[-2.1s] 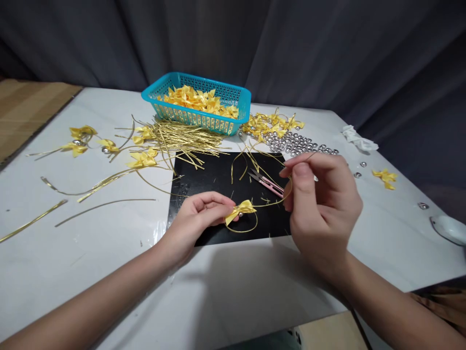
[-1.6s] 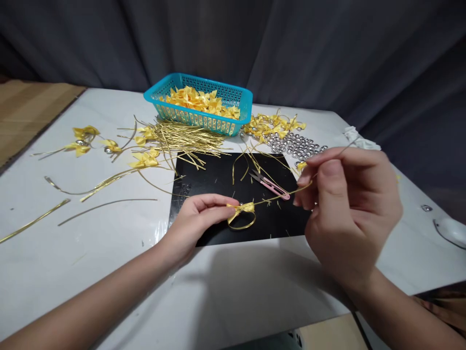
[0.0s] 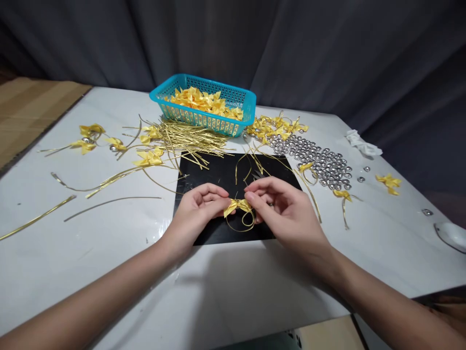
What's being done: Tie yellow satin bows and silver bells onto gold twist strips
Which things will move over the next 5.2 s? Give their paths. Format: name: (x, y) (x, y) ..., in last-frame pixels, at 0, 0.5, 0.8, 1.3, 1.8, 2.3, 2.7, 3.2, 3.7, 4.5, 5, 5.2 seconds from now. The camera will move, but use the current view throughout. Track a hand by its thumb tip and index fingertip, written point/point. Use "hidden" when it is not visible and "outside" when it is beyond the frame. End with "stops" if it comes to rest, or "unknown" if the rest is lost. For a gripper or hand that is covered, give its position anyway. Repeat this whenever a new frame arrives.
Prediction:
yellow satin bow with silver bell: (237, 206) (236, 204) (236, 205) (235, 202) (235, 198) stops
gold twist strip: (242, 226) (242, 224) (242, 224) (246, 215) (249, 207) (236, 212) (244, 212) (238, 211) (235, 213) stops
right hand: (242, 194)/(245, 194) (244, 195)/(247, 196) (244, 195)/(246, 197) (254, 189)/(250, 194) (270, 182)/(265, 191) (238, 194)/(240, 196) (258, 184)/(241, 184) (238, 201)/(244, 207) (234, 205)/(240, 212) (236, 206)/(240, 214) (234, 208)/(238, 215) (232, 208)/(235, 213)

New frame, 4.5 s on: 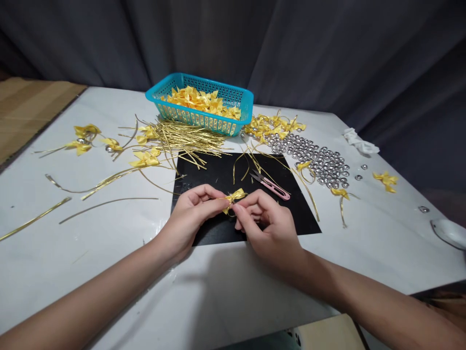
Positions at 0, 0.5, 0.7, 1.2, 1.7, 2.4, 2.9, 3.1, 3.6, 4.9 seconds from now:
yellow satin bow with silver bell: (234, 197) (235, 198) (234, 198) (230, 196) (229, 195) (229, 215) (237, 215) (230, 209) (230, 198) (235, 195)
gold twist strip: (232, 213) (231, 212) (229, 212) (231, 219) (235, 209) (242, 229) (245, 226) (236, 215) (233, 204) (234, 203)
left hand: (232, 200)/(223, 201) (234, 200)/(224, 201) (231, 198)/(219, 202) (228, 196)/(203, 200) (225, 195)/(201, 195) (238, 228)/(216, 208) (239, 219)/(212, 207) (232, 205)/(203, 200) (230, 199)/(202, 199) (231, 196)/(212, 195)
right hand: (233, 206)/(238, 214) (232, 207)/(236, 214) (229, 208)/(232, 213) (224, 211)/(227, 204) (241, 201)/(240, 206) (233, 213)/(231, 218) (233, 210)/(240, 212) (236, 204)/(238, 209) (233, 205)/(236, 214) (230, 202)/(236, 211)

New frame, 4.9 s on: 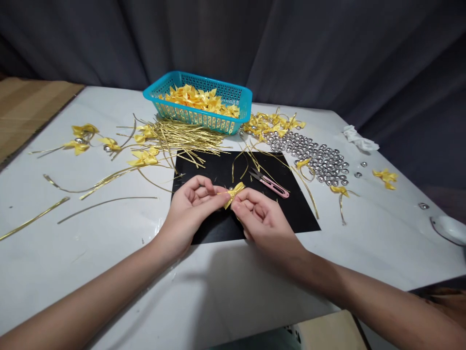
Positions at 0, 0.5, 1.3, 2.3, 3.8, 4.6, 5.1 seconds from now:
yellow satin bow with silver bell: (234, 193) (230, 189) (234, 220) (229, 197) (234, 194) stops
gold twist strip: (233, 201) (234, 197) (238, 225) (230, 204) stops
left hand: (230, 194)/(211, 194) (228, 189)/(201, 189) (241, 214)/(219, 202) (229, 195)/(205, 181) (230, 194)/(211, 187) (232, 194)/(216, 186) (232, 196)/(210, 191)
right hand: (229, 200)/(235, 209) (236, 196)/(238, 202) (237, 205)/(233, 210) (229, 204)/(230, 206) (223, 205)/(230, 206) (228, 200)/(231, 205) (229, 202)/(231, 205)

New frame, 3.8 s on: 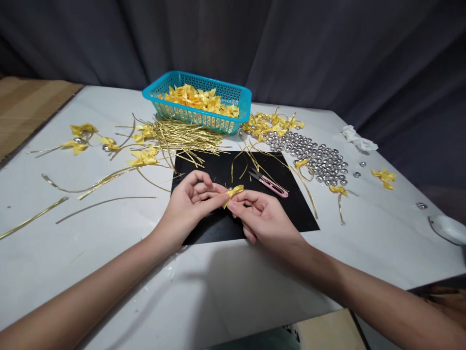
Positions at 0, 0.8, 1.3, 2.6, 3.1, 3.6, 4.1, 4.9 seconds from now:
yellow satin bow with silver bell: (233, 193) (233, 191) (232, 193) (228, 202) (231, 203) (233, 202) (233, 203) (237, 204)
gold twist strip: (231, 202) (233, 204) (232, 202) (237, 212) (241, 210) (245, 199) (244, 201) (251, 205)
left hand: (229, 194)/(210, 186) (231, 194)/(215, 186) (231, 196)/(210, 191) (236, 203)/(212, 197) (236, 204)/(213, 199) (232, 205)/(212, 198) (231, 207)/(212, 199) (235, 205)/(235, 203)
right hand: (222, 204)/(229, 206) (227, 200)/(230, 204) (228, 202)/(231, 205) (232, 194)/(234, 200) (234, 190)/(235, 198) (248, 175)/(249, 187) (251, 180)/(253, 186) (259, 171)/(261, 172)

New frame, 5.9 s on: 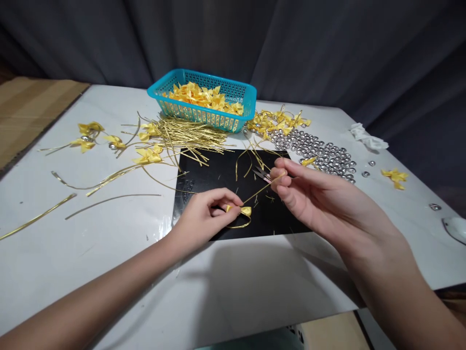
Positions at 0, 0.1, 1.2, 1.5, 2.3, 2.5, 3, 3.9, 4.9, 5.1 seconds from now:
yellow satin bow with silver bell: (241, 210) (242, 211) (243, 221) (244, 223) (234, 188) (235, 189) (238, 190) (229, 184) (231, 191) (229, 192)
gold twist strip: (256, 194) (256, 194) (254, 201) (253, 201) (242, 204) (233, 208) (235, 208) (232, 199) (234, 204) (233, 205)
left hand: (243, 209)/(242, 206) (243, 209)/(243, 211) (244, 224)/(242, 218) (244, 226)/(241, 220) (233, 187)/(227, 186) (237, 189)/(232, 192) (239, 191)/(238, 194) (227, 181)/(227, 183) (233, 187)/(229, 193) (233, 188)/(230, 193)
right hand: (278, 162)/(283, 160) (281, 162)/(285, 158) (274, 164)/(279, 159) (273, 162)/(280, 159) (243, 193)/(241, 202) (239, 198)/(236, 202) (236, 197)/(239, 206) (236, 193)/(237, 195) (241, 191)/(243, 196) (245, 196)/(240, 197)

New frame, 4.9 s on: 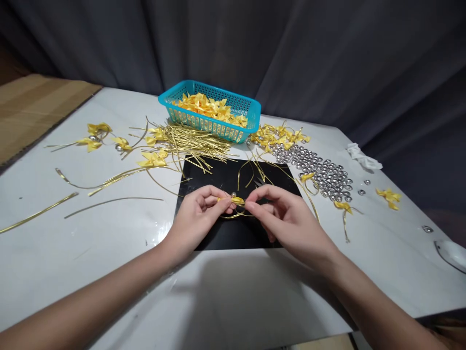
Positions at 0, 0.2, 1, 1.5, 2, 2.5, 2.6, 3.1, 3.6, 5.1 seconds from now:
yellow satin bow with silver bell: (234, 201) (232, 202) (239, 218) (232, 203) (232, 201) (231, 199) (232, 201) (240, 223) (241, 223) (233, 207)
gold twist strip: (237, 214) (235, 215) (243, 220) (234, 222) (232, 216) (235, 213) (235, 214) (239, 235) (241, 233) (233, 221)
left hand: (237, 198)/(232, 203) (236, 198)/(233, 202) (245, 214)/(246, 220) (239, 202)/(237, 202) (238, 198)/(236, 198) (235, 196)/(232, 196) (236, 198)/(234, 199) (248, 221)/(246, 228) (249, 221)/(248, 227) (240, 205)/(237, 203)
right hand: (244, 202)/(246, 207) (248, 207)/(243, 208) (253, 200)/(247, 205) (246, 213)/(234, 214) (248, 215)/(235, 217) (249, 201)/(247, 205) (248, 203)/(245, 206) (247, 210)/(240, 215) (243, 205)/(244, 207) (244, 207)/(242, 207)

